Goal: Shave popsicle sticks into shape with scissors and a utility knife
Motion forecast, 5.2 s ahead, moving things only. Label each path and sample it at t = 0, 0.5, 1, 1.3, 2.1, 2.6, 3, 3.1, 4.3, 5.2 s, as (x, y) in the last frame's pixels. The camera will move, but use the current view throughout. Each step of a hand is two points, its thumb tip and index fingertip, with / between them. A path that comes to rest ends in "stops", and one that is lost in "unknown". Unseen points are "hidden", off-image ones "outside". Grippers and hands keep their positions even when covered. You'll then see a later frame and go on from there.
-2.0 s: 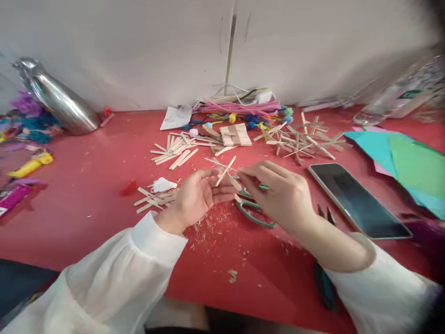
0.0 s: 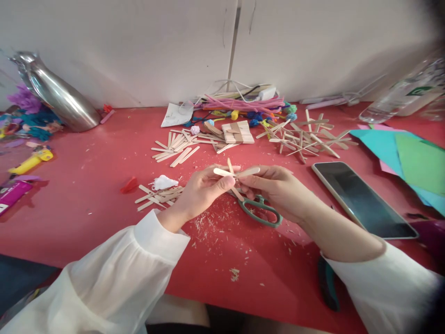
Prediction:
popsicle stick star: (233, 175) (234, 177) (234, 181) (233, 182) (232, 178) (228, 181) (229, 187) (229, 188) (234, 173) (230, 176)
left hand: (238, 179)/(241, 182) (228, 170)/(241, 180) (238, 182)/(242, 180) (243, 195)/(243, 180) (237, 177)/(234, 176) (232, 171)/(228, 177) (233, 174)/(230, 182) (234, 176)/(230, 183) (239, 177)/(235, 178) (233, 183)/(230, 184)
right hand: (237, 179)/(238, 187) (238, 180)/(244, 191) (237, 186)/(242, 195) (238, 186)/(245, 196) (236, 177)/(240, 184) (235, 184)/(229, 181) (239, 185)/(232, 192) (239, 186)/(231, 193) (239, 175)/(238, 178) (241, 180)/(236, 185)

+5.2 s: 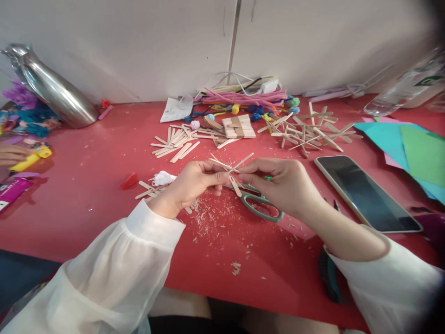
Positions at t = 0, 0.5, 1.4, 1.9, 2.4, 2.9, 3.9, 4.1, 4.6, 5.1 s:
popsicle stick star: (230, 171) (230, 169) (230, 167) (230, 169) (233, 175) (234, 177) (234, 178) (235, 179) (233, 175) (229, 168)
left hand: (234, 178)/(230, 179) (237, 177)/(234, 178) (237, 177)/(240, 177) (238, 178)/(235, 181) (238, 177)/(223, 194) (242, 186)/(235, 192) (242, 187)/(238, 190) (240, 189)/(238, 191) (241, 186)/(238, 188) (235, 173)/(230, 178)
right hand: (242, 175)/(237, 180) (239, 176)/(238, 185) (244, 175)/(239, 179) (239, 175)/(236, 181) (237, 183)/(236, 188) (236, 184)/(244, 190) (235, 185)/(237, 189) (236, 188)/(238, 187) (234, 185)/(235, 182) (239, 175)/(232, 172)

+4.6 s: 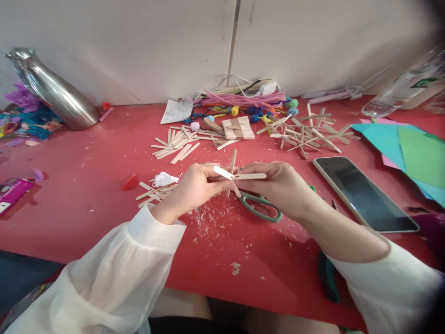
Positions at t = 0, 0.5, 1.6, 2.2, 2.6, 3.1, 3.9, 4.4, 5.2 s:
popsicle stick star: (233, 176) (229, 170) (235, 167) (234, 166) (235, 169) stops
left hand: (240, 187)/(238, 188) (235, 174)/(230, 179) (233, 170)/(224, 169) (238, 184)/(231, 164) (234, 188)/(239, 166) (238, 183)/(237, 172) (230, 164)/(234, 179) (221, 162)/(230, 169) (232, 172)/(232, 176)
right hand: (234, 185)/(235, 183) (238, 176)/(232, 173) (245, 165)/(246, 167) (243, 167)/(245, 170) (236, 181)/(236, 172) (238, 175)/(231, 169) (239, 178)/(236, 163) (240, 177)/(241, 167) (238, 179)/(240, 177)

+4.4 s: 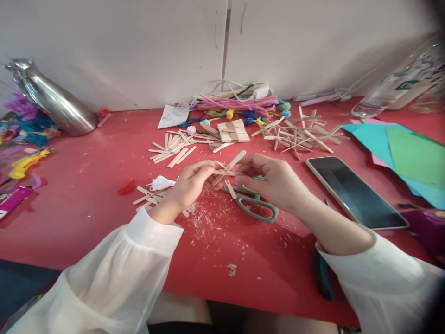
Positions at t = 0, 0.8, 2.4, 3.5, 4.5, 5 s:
popsicle stick star: (226, 173) (226, 173) (263, 146) hidden hidden hidden
left hand: (215, 165)/(224, 171) (226, 175)/(227, 178) (219, 178)/(220, 165) (220, 180)/(223, 169) (228, 177)/(230, 186) (221, 176)/(218, 187)
right hand: (234, 179)/(235, 169) (232, 181)/(234, 179) (271, 148)/(273, 142) unknown

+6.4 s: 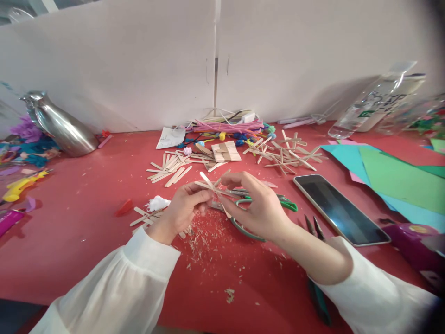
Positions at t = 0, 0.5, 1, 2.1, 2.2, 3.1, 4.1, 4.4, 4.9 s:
popsicle stick star: (214, 189) (212, 188) (214, 189) (218, 189) (218, 191) (218, 192) (256, 163) (257, 163) (254, 159)
left hand: (214, 194)/(211, 198) (209, 191)/(211, 192) (213, 193)/(210, 196) (216, 193)/(220, 192) (216, 194)/(220, 192) (214, 194)/(217, 199) (217, 189)/(214, 182) (218, 190)/(215, 183) (216, 193)/(216, 188)
right hand: (224, 197)/(221, 184) (215, 203)/(218, 196) (217, 200)/(216, 206) (222, 193)/(222, 193) (222, 194)/(222, 194) (224, 193)/(229, 195) (262, 163)/(263, 157) stops

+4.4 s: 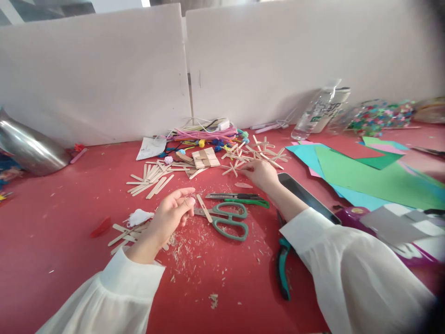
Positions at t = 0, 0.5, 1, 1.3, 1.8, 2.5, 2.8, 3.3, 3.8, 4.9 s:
flat wooden popsicle stick: (204, 208) (204, 208) (204, 208) (199, 209) (222, 179) (221, 180) (218, 178) hidden hidden (224, 180)
wooden popsicle stick: (197, 173) (197, 173) (197, 173) (197, 173) (197, 173) (197, 173) (197, 173) (190, 175) (182, 170) (177, 204)
green utility knife: (242, 199) (242, 199) (242, 199) (242, 199) (242, 199) (242, 199) (242, 199) (242, 199) (242, 199) (226, 189)
left hand: (197, 197)/(195, 191) (196, 201)/(197, 196) (191, 205)/(196, 201) (189, 206)/(196, 202) (182, 200)/(182, 188) (159, 200)/(160, 197) (159, 201)/(162, 195) (163, 203)/(167, 195) (175, 202)/(177, 192) (182, 209)/(181, 215)
right hand: (241, 170)/(242, 165) (240, 169)/(240, 162) (215, 222)/(206, 208) (211, 215)/(205, 219) (227, 184)/(227, 178) (225, 189)/(224, 182) (213, 192)/(212, 184) (193, 182)/(190, 174) (187, 188)/(184, 181) (238, 206)/(236, 200)

